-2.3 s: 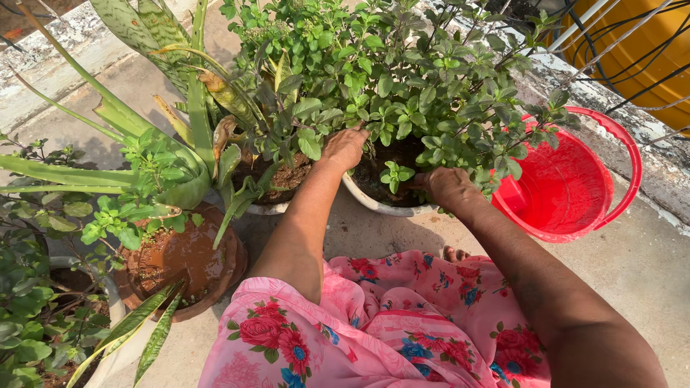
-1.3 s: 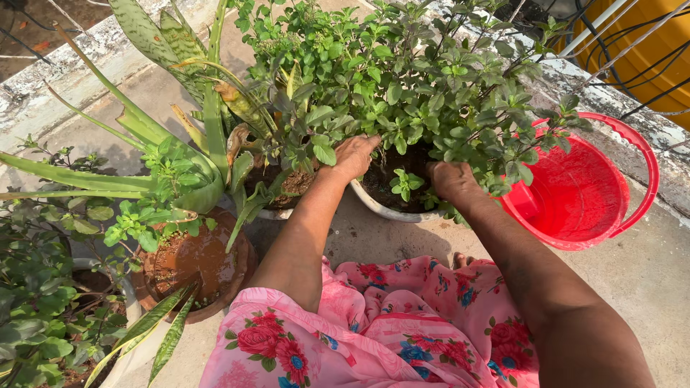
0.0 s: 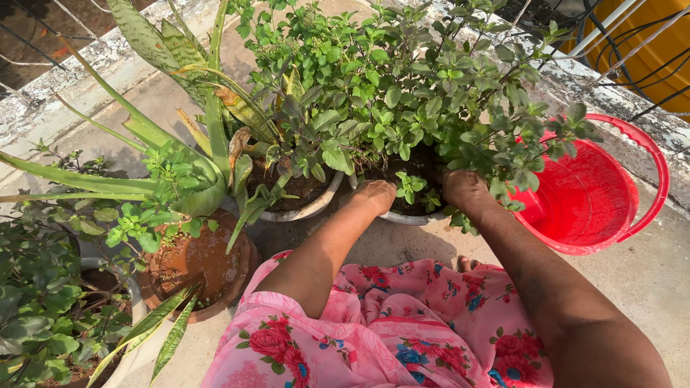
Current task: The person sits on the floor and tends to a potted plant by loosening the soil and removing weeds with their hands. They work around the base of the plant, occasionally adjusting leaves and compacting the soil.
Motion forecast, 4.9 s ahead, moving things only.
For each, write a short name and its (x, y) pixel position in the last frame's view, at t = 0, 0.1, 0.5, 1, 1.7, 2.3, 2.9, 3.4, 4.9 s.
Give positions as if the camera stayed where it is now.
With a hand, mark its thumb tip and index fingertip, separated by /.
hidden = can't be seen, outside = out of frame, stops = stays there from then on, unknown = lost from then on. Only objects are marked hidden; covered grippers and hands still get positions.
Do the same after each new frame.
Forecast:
wooden digging stick: hidden hidden (436, 171) (438, 179) (439, 177) (427, 185) (413, 188) (419, 186) hidden
left hand: (378, 199)/(384, 196) (379, 196)/(384, 196) (385, 205)/(389, 204) (384, 193)/(404, 178) (379, 187)/(407, 170) (366, 173)/(373, 161) (369, 172)/(384, 170) (375, 171)/(382, 158) (400, 162)/(390, 140)
right hand: (454, 187)/(453, 186) (458, 188)/(455, 178) (455, 188)/(440, 174) (453, 193)/(443, 177) (458, 188)/(436, 175) (433, 187)/(440, 185) (428, 207)/(411, 183) (435, 187)/(425, 185) (426, 166)/(429, 165)

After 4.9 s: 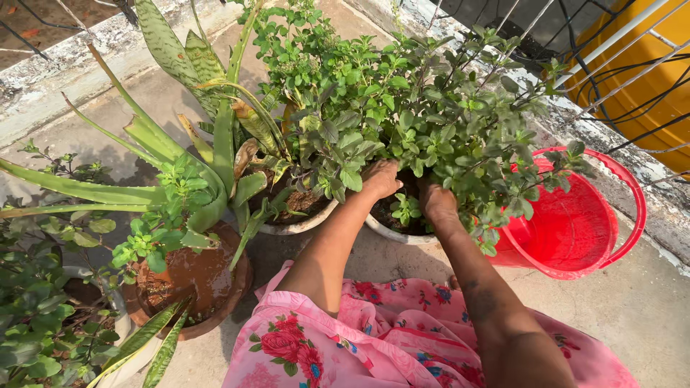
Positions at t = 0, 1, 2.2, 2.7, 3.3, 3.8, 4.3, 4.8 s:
left hand: (402, 184)/(392, 161) (400, 185)/(393, 170) (397, 177)/(401, 183) (394, 180)/(402, 182) (391, 192)/(400, 195) (378, 210)/(381, 201) (375, 215)/(383, 194) (385, 226)/(396, 210)
right hand: (426, 189)/(428, 188) (427, 199)/(421, 178) (451, 207)/(444, 204) (429, 228)/(427, 219) (438, 234)/(433, 228) (411, 214)/(411, 215) (426, 223)/(423, 220) (432, 200)/(429, 201)

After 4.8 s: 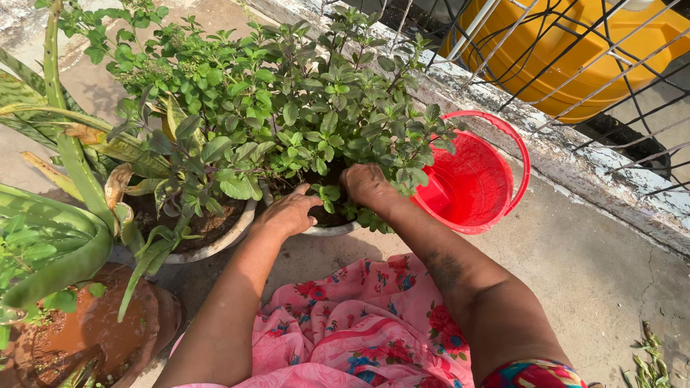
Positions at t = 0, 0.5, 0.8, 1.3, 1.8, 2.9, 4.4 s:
wooden digging stick: hidden hidden hidden (359, 201) (357, 198) (336, 219) hidden
left hand: (311, 223)/(319, 204) (316, 209)/(319, 188) (321, 220)/(333, 192) (302, 211)/(310, 202) (296, 212)/(303, 196) (309, 202)/(311, 188) (290, 202)/(288, 190)
right hand: (356, 184)/(354, 186) (348, 209)/(346, 203) (382, 182)/(383, 186) (374, 197)/(372, 197) (368, 193)/(371, 194) (350, 215)/(344, 213) (359, 210)/(357, 207)

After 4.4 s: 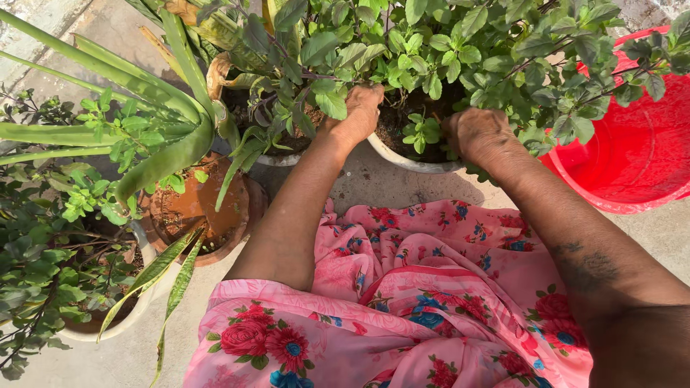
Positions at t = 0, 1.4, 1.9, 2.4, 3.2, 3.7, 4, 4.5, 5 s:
wooden digging stick: hidden (459, 89) (463, 85) (466, 80) (472, 94) (476, 103) (473, 103) (467, 103) (462, 103)
left hand: (374, 110)/(375, 95) (375, 80)/(371, 76) (420, 161)/(451, 128) (393, 130)/(401, 129) (391, 148)/(399, 150) (388, 147)/(393, 149) stops
right hand: (452, 138)/(449, 134) (465, 99)/(483, 100) (462, 94)/(464, 96) (482, 99)/(476, 99) (492, 93)/(507, 102) (493, 119)/(480, 104) (481, 117)/(477, 120) (476, 99)/(472, 91) (485, 110)/(481, 111)

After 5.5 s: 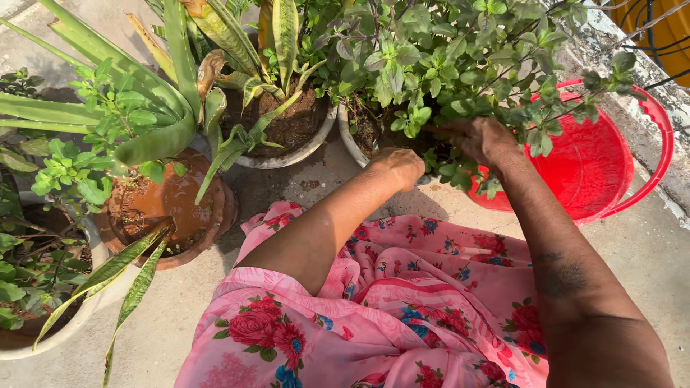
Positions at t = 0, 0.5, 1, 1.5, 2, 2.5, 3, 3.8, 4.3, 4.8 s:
wooden digging stick: (438, 130) (446, 111) (489, 121) (451, 117) (430, 149) (415, 149) (417, 155) (436, 161) stops
left hand: (398, 176)/(403, 179) (449, 148)/(443, 147) (418, 135)/(415, 137) (396, 147)/(400, 148) (365, 127)/(389, 104) (364, 135)/(367, 103) (370, 127)/(362, 105) (385, 163)/(363, 123) (394, 180)/(372, 124) (397, 180)/(372, 123)
right hand: (448, 141)/(444, 126) (478, 133)/(474, 113) (548, 155)/(539, 134) (487, 144)/(480, 124) (452, 154)/(451, 150) (427, 154)/(424, 153) (420, 156)/(420, 147) (414, 147)/(414, 142) stops

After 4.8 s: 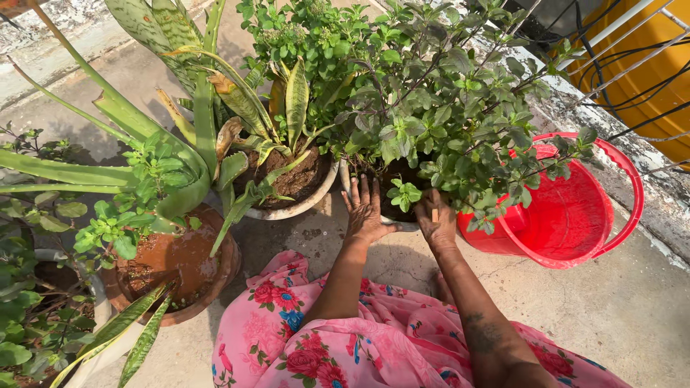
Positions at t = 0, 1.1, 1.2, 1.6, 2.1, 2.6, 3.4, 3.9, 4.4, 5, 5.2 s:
wooden digging stick: (434, 214) (440, 216) (443, 214) (447, 192) (439, 174) (426, 211) (455, 194) (449, 196) (444, 197) (445, 200) (463, 196)
left hand: (401, 231)/(373, 177) (403, 230)/(379, 178) (402, 230)/(379, 179) (403, 228)/(380, 177) (403, 229)/(375, 177) (388, 209)/(368, 169) (378, 188)/(352, 170) (395, 207)/(360, 170) (398, 223)/(360, 171) stops
right hand: (414, 202)/(419, 197) (418, 207)/(419, 205) (423, 199)/(424, 193) (418, 178)/(421, 172) (412, 170)/(422, 153) (410, 209)/(416, 193) (428, 210)/(425, 198) (431, 199)/(425, 190) (409, 203)/(406, 198) (414, 210)/(408, 200) (435, 208)/(433, 206)

